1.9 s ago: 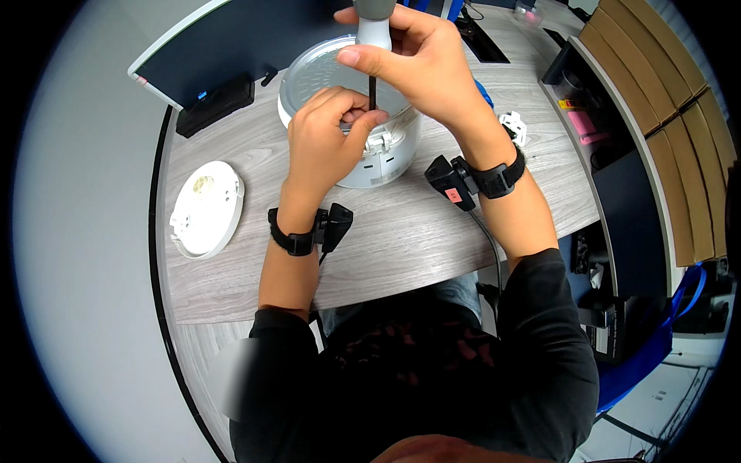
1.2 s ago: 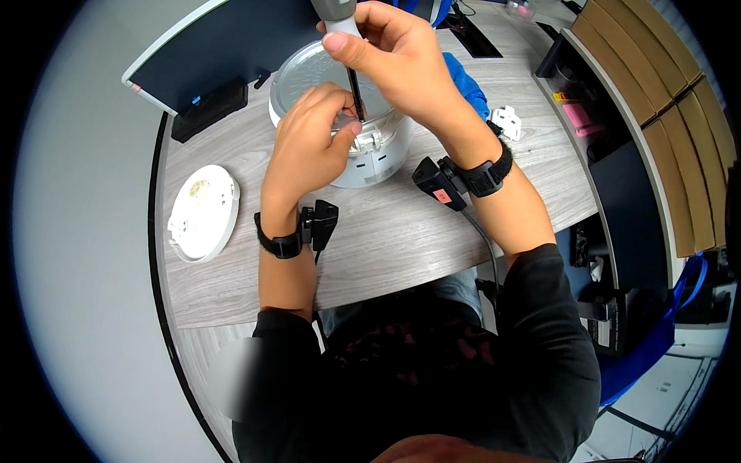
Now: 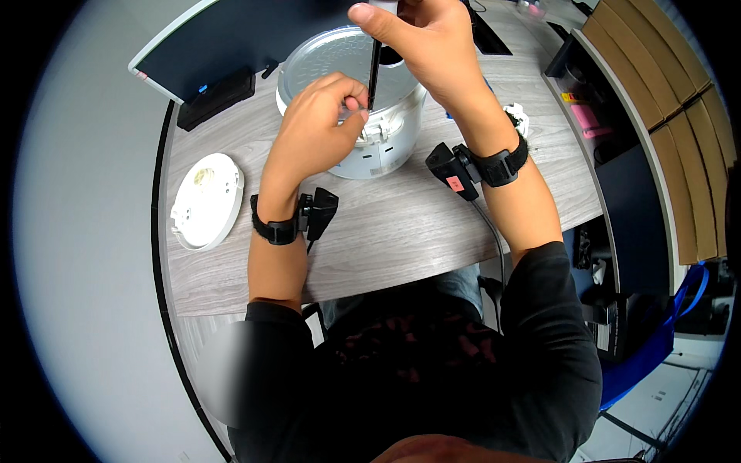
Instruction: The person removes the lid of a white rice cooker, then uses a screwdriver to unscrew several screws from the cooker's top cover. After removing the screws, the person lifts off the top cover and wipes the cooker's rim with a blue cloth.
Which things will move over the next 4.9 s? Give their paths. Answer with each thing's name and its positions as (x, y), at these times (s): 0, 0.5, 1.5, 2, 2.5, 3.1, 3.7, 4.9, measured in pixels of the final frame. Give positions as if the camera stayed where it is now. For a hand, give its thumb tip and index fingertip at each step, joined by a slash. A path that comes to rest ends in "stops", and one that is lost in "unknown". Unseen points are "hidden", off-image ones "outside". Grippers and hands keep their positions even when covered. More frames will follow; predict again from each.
grey-handled screwdriver: (380, 21) (370, 17) (370, 18) (362, 18) (374, 24) (368, 21) (373, 25) (404, 34)
right hand: (353, 20)/outside (344, 13)/outside (340, 25)/outside (343, 22)/outside (351, 12)/outside (351, 16)/outside (351, 7)/outside (386, 5)/outside

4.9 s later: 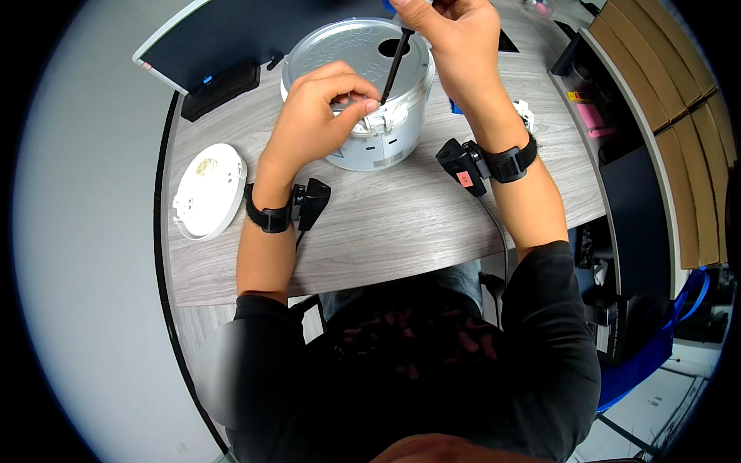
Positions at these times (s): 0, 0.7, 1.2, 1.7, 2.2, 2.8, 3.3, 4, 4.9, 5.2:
grey-handled screwdriver: (409, 25) (454, 18) (565, 104) (593, 132) (589, 131) (416, 111) (415, 103) (444, 86) (425, 70) (400, 36)
white rice cooker: (359, 95) (359, 95) (359, 95) (359, 95) (359, 95) (359, 95) (361, 94) (372, 99) (372, 106) (373, 107)
small metal screw: (381, 105) (380, 103) (476, 137) (515, 155) (517, 150) hidden hidden hidden hidden hidden
left hand: (376, 105)/(376, 99) (375, 102)/(375, 101) (498, 166)/(497, 164) (515, 153)/(513, 147) (513, 152)/(516, 139) (379, 199)/(382, 189) (313, 109)/(300, 73) (364, 139)/(343, 104) (384, 150)/(380, 110) (382, 128)/(389, 99)
right hand: outside outside (564, 90)/(574, 87) (583, 122)/(593, 121) (578, 118)/(583, 119) (389, 130)/(398, 100) (392, 123)/(392, 94) (415, 100)/(420, 80) (393, 77)/(397, 56) (360, 22)/(371, 9)

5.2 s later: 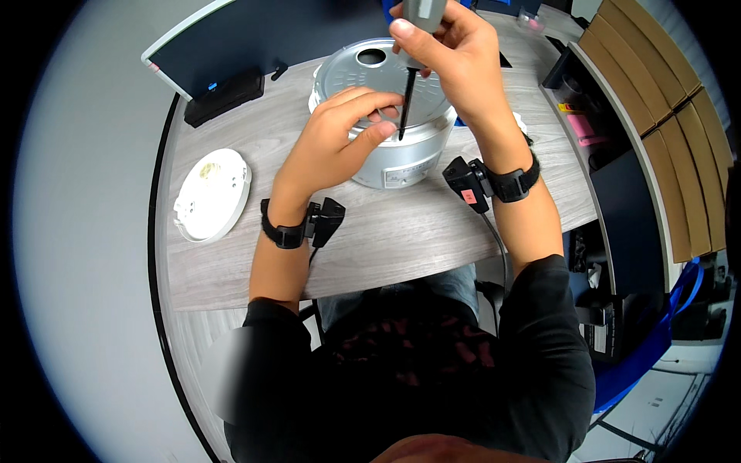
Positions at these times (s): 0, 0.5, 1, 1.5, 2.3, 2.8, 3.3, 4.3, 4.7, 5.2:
grey-handled screwdriver: (417, 46) (402, 35) (398, 33) (384, 41) (394, 38) (399, 38) (392, 39) stops
left hand: (394, 130)/(401, 104) (391, 104)/(398, 94) (392, 113)/(392, 103) (392, 113)/(391, 110) (393, 111)/(393, 111) (393, 112)/(394, 109) (396, 114)/(396, 108) (386, 136)/(384, 119) stops
right hand: (385, 31)/(393, 22) (377, 13)/(383, 5) (368, 39)/(363, 8) (365, 47)/(380, 31) (374, 45)/(375, 14) (394, 33)/(386, 2) (382, 28)/outside (372, 41)/(369, 8) (381, 32)/(372, 3) (367, 43)/(362, 14)

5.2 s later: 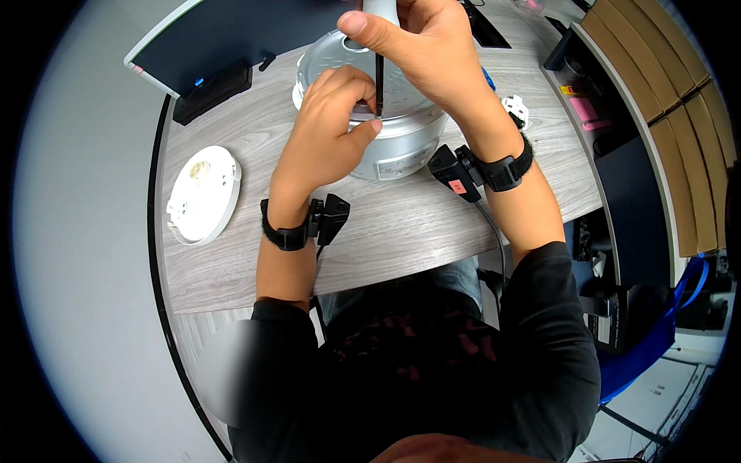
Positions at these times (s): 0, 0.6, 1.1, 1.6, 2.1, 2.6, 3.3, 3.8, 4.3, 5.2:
grey-handled screwdriver: (380, 23) (376, 23) (368, 26) (370, 26) (392, 23) (382, 23) (402, 24) (414, 27) (400, 27) (470, 43)
small metal screw: (380, 118) (381, 117) (380, 118) (379, 117) (381, 115) (381, 114) (380, 113) (379, 113) (381, 113) (401, 118)
left hand: (379, 124)/(375, 109) (377, 125)/(373, 110) (378, 125)/(373, 107) (378, 124)/(371, 107) (380, 123)/(372, 110) (381, 122)/(372, 108) (380, 120)/(374, 108) (379, 121)/(373, 108) (380, 121)/(373, 108) (395, 125)/(394, 115)
right hand: (348, 26)/outside (361, 4)/outside (366, 3)/outside outside outside outside outside (374, 2)/outside (376, 2)/outside (489, 18)/outside

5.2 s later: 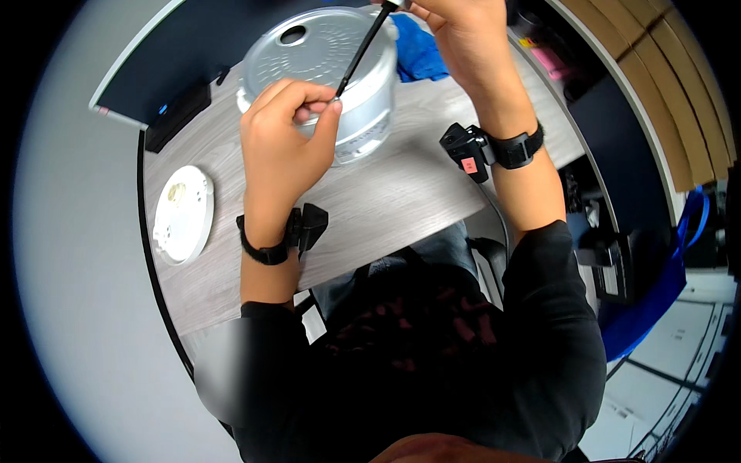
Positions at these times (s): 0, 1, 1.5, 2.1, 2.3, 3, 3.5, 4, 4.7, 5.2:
grey-handled screwdriver: (389, 8) (540, 113) (538, 112) (428, 58) (366, 77) (399, 57) (387, 64) (349, 2) (308, 2) (295, 5)
white rice cooker: (321, 86) (321, 86) (321, 86) (321, 86) (321, 86) (329, 80) (315, 84) (317, 76) (301, 76) (301, 76)
left hand: (333, 106)/(329, 97) (481, 114)/(473, 112) (479, 115)/(469, 111) (358, 214)/(368, 188) (273, 168)/(271, 135) (291, 136)/(278, 94) (363, 133)/(329, 98) (323, 89)/(327, 76) (327, 86)/(325, 82) (323, 79)/(329, 72)
right hand: outside (536, 105)/(548, 97) (535, 107)/(545, 98) (410, 74)/(411, 47) (352, 99)/(349, 63) (382, 73)/(379, 49) (371, 70)/(366, 49) outside outside outside

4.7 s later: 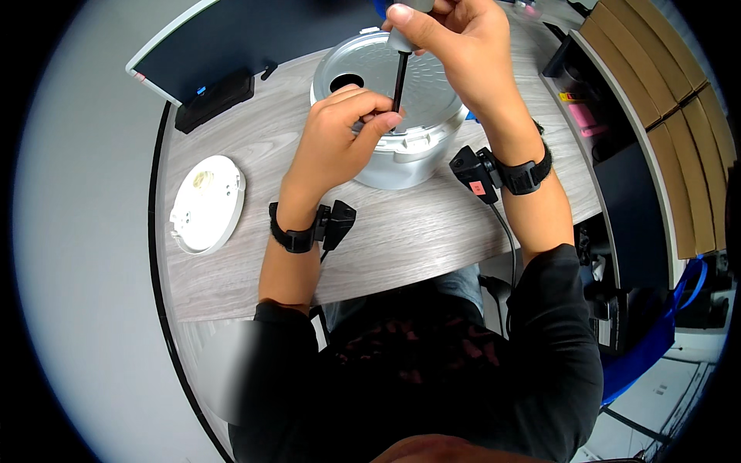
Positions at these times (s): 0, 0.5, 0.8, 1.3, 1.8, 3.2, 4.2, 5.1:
grey-handled screwdriver: (405, 35) (393, 34) (395, 38) (382, 42) (394, 31) (379, 34) (401, 35) (467, 42)
small metal screw: hidden (390, 128) (390, 128) (390, 128) (390, 128) hidden (388, 126) (405, 131)
left hand: (399, 119)/(396, 114) (398, 112)/(403, 106) (396, 114)/(391, 111) (394, 109)/(394, 109) (399, 110)/(399, 102) (395, 118)/(393, 107) (388, 131)/(382, 122) (398, 133)/(392, 130)
right hand: (386, 17)/outside (392, 22)/outside (379, 39)/(374, 22) (385, 42)/(373, 18) (379, 38)/outside (379, 20)/outside (355, 30)/(362, 4) (491, 6)/(486, 7)

